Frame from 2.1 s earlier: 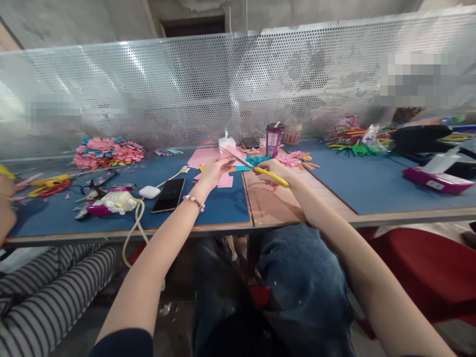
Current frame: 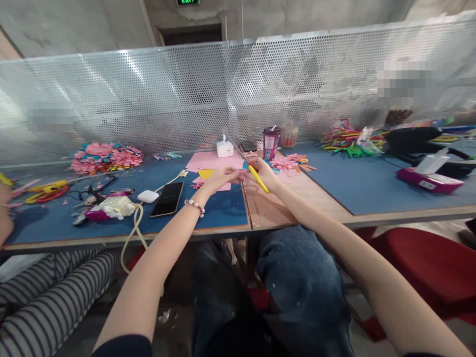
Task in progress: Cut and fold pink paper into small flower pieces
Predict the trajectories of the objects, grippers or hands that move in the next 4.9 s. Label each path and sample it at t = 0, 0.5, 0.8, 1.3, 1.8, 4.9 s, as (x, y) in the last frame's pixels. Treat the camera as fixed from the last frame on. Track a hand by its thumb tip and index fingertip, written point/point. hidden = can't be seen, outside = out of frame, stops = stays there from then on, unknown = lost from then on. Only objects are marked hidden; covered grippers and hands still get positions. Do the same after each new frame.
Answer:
yellow and red handled scissors: (251, 168) (249, 167) (251, 170) (260, 162) (255, 167) (254, 172)
small folded pink paper piece: (239, 175) (226, 165) (228, 163) (229, 166) (229, 167) (226, 158)
left hand: (243, 173)/(242, 173) (230, 163)/(231, 162) (228, 161)/(230, 164) (229, 162)/(230, 163) (228, 164)/(227, 163) (226, 157)/(227, 160)
right hand: (242, 173)/(249, 166) (244, 173)/(250, 170) (246, 174)/(251, 171) (254, 166)/(262, 164) (247, 171)/(256, 165) (256, 176)/(253, 176)

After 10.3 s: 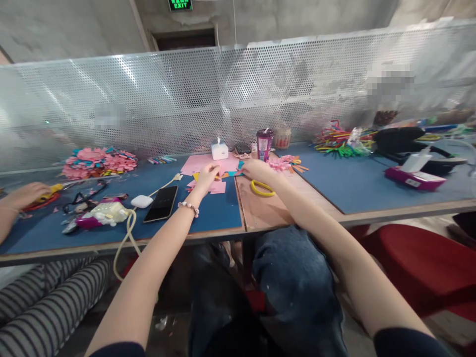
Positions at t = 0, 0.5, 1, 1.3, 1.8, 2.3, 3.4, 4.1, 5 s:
small folded pink paper piece: (219, 170) (224, 169) (227, 170) (224, 170) (224, 169) (230, 171) stops
left hand: (220, 167)/(222, 169) (226, 168)/(227, 171) (228, 170)/(229, 172) (226, 168)/(227, 170) (226, 166)/(224, 169) (231, 167)/(232, 173) (227, 176)/(227, 174) (229, 169)/(232, 170) (229, 171)/(233, 171)

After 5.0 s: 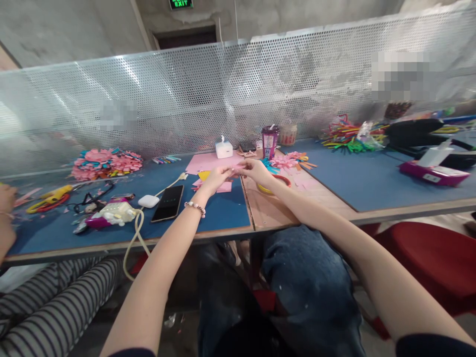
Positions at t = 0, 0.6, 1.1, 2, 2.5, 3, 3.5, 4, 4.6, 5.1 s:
left hand: (236, 170)/(239, 171) (234, 170)/(234, 167) (235, 170)/(234, 166) (235, 169)/(235, 165) (236, 169)/(237, 164) (236, 170)/(237, 164) (237, 171)/(237, 164) (237, 170)/(238, 164) (236, 169)/(237, 165) (234, 169)/(233, 161)

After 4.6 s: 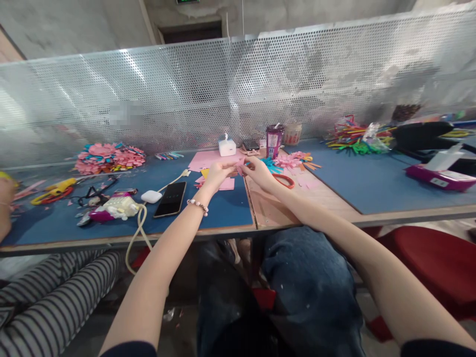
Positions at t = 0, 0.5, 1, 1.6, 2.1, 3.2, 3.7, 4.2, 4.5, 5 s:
right hand: (241, 166)/(241, 166) (238, 166)/(240, 167) (241, 165)/(239, 165) (257, 179)/(256, 175) (245, 173)/(245, 169) (238, 174)/(240, 175) (240, 178)/(245, 181) unknown

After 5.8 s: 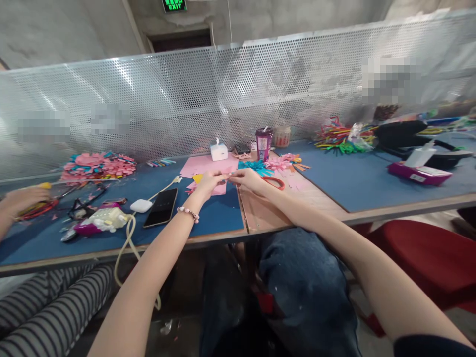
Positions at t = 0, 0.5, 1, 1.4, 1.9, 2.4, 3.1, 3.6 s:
yellow and red handled scissors: (268, 182) (268, 182) (268, 182) (268, 182) (268, 182) (260, 181) (244, 166) (248, 166)
small folded pink paper piece: (228, 178) (233, 178) (233, 173) (234, 173) (231, 173) (233, 174) (244, 176) (248, 181)
left hand: (231, 175)/(228, 177) (236, 178)/(235, 178) (235, 178)/(232, 168) (236, 181)/(234, 172) (234, 175)/(232, 178) (234, 175)/(234, 177) (245, 183)/(246, 181) (248, 186)/(250, 185)
right hand: (228, 179)/(230, 183) (231, 177)/(236, 181) (245, 176)/(247, 181) (246, 175)/(247, 175) (248, 165)/(250, 173) (258, 186)/(270, 186) (250, 179)/(249, 178) (249, 183)/(252, 169)

